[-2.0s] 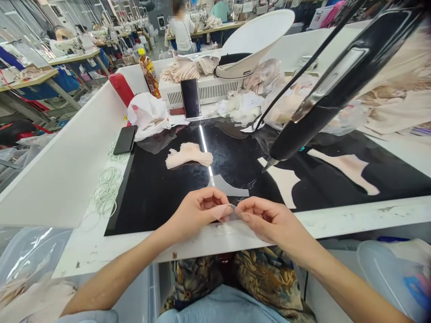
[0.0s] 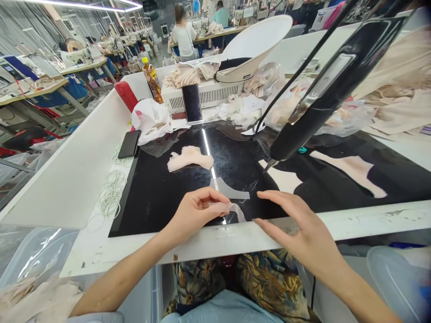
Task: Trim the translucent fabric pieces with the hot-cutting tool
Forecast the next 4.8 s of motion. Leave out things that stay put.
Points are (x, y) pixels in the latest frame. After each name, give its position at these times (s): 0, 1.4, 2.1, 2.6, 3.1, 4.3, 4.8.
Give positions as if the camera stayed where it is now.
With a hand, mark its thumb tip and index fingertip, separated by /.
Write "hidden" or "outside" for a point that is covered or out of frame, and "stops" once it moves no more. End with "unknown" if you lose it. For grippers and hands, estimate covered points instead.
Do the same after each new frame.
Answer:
translucent fabric piece: (235, 211) (229, 222) (221, 193) (219, 191) (219, 191) stops
left hand: (230, 206)/(228, 206) (235, 213)/(232, 217) (215, 192)/(213, 183) (213, 191)/(208, 194) (213, 190)/(208, 194) (225, 195)/(225, 190) (225, 195)/(224, 190)
right hand: (259, 217)/(258, 197) (255, 204)/(247, 192) (232, 192)/(227, 188) (227, 189)/(225, 187) stops

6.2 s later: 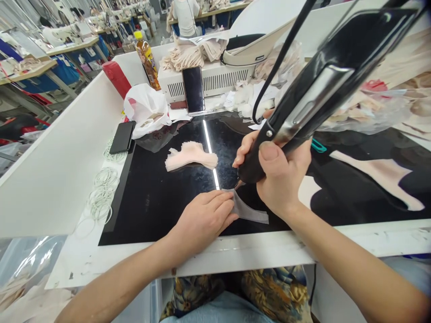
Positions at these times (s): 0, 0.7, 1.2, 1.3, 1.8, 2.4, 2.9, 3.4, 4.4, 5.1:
black hot-cutting tool: (323, 94) (324, 91) (308, 100) (309, 99) (292, 103) (329, 85) (413, 122) hidden hidden outside
translucent fabric piece: (238, 205) (238, 205) (238, 206) (238, 206) (238, 206) (238, 206) (239, 206) (240, 206) (227, 195) (228, 194)
left hand: (239, 218)/(234, 207) (240, 218)/(234, 208) (239, 218)/(234, 208) (239, 218)/(234, 208) (239, 217)/(234, 208) (239, 218)/(234, 208) (238, 217)/(236, 207) (236, 216)/(235, 208) (263, 220)/(259, 221) (268, 221)/(260, 219)
right hand: (257, 147)/(274, 127) (258, 144)/(273, 128) (249, 149)/(263, 136) (247, 149)/(261, 138) (243, 148)/(257, 131) (251, 147)/(272, 122) (307, 174)/(337, 145) (349, 193)/(381, 150) (354, 205)/(383, 156) (357, 204)/(385, 156)

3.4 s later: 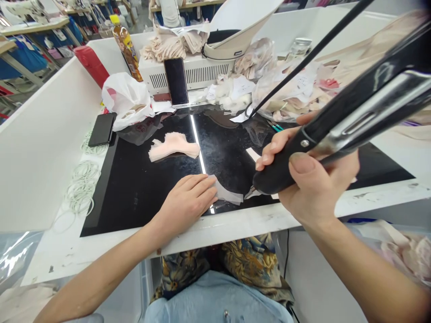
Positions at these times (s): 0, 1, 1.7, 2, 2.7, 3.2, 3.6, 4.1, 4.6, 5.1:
black hot-cutting tool: (357, 115) (373, 114) (370, 118) (356, 127) (350, 125) (373, 115) (381, 104) (371, 106) (369, 106) (365, 111)
translucent fabric piece: (219, 190) (208, 180) (209, 180) (207, 181) (208, 181) (211, 187) (210, 180) stops
left hand: (215, 199)/(215, 192) (238, 200)/(235, 201) (242, 200)/(236, 200) (241, 200)/(236, 202) (241, 199)/(237, 200) (239, 203)/(235, 192) (239, 201)/(235, 196) (239, 201)/(235, 196) (238, 200)/(236, 196) (237, 205)/(237, 198)
right hand: (284, 159)/(305, 125) (286, 167)/(306, 130) (289, 166)/(308, 130) (286, 165)/(305, 134) (284, 165)/(306, 131) (292, 160)/(311, 133) (293, 157)/(314, 134) (290, 154)/(306, 134) (287, 156)/(303, 134) (282, 158)/(300, 137)

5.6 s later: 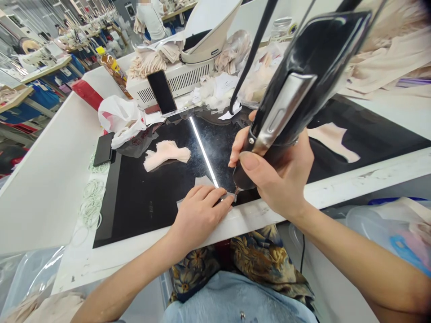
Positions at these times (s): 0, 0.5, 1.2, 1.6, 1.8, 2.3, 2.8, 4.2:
black hot-cutting tool: (296, 99) (297, 101) (307, 108) (298, 101) (267, 128) (186, 141) (168, 142) (162, 147)
translucent fabric piece: (203, 182) (203, 182) (204, 183) (207, 190) (207, 192) (201, 194) (200, 201) (197, 205)
left hand: (230, 206)/(232, 199) (229, 208)/(231, 200) (229, 210)/(232, 201) (197, 206)/(198, 193) (190, 212)/(188, 200) (188, 210)/(185, 202) (187, 211)/(187, 210) (185, 225)/(187, 215)
right hand: (238, 156)/(256, 128) (239, 156)/(257, 135) (240, 163)/(255, 139) (245, 154)/(264, 120) (235, 151)/(250, 122) (168, 176)/(180, 142) (148, 180)/(162, 147) (146, 187)/(157, 158)

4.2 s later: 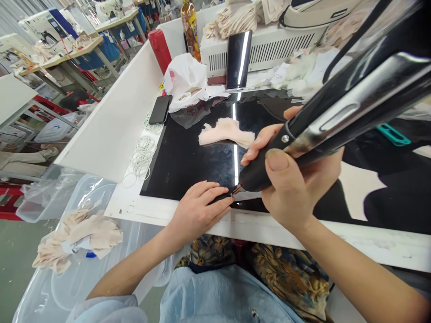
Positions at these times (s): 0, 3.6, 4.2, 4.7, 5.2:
black hot-cutting tool: (350, 103) hidden (371, 109) (376, 125) (364, 140)
translucent fabric piece: (249, 195) (270, 188) (269, 188) (266, 190) (260, 188)
left hand: (228, 209)/(233, 201) (252, 203)/(267, 175) stops

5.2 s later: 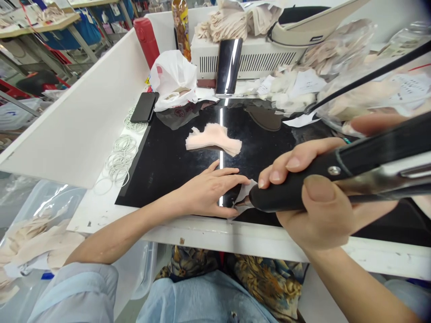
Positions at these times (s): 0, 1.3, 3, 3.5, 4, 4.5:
black hot-cutting tool: (360, 172) outside hidden (400, 125) hidden (427, 96)
translucent fabric piece: (245, 197) (238, 185) (231, 193) (228, 193) (232, 187) (233, 185)
left hand: (237, 214)/(250, 186) (212, 163)/(220, 165) (240, 214)/(248, 189) (234, 208)/(242, 186) (235, 214)/(227, 202) (235, 215)/(222, 202)
right hand: (293, 185)/(328, 158) (343, 142)/(420, 95) unknown

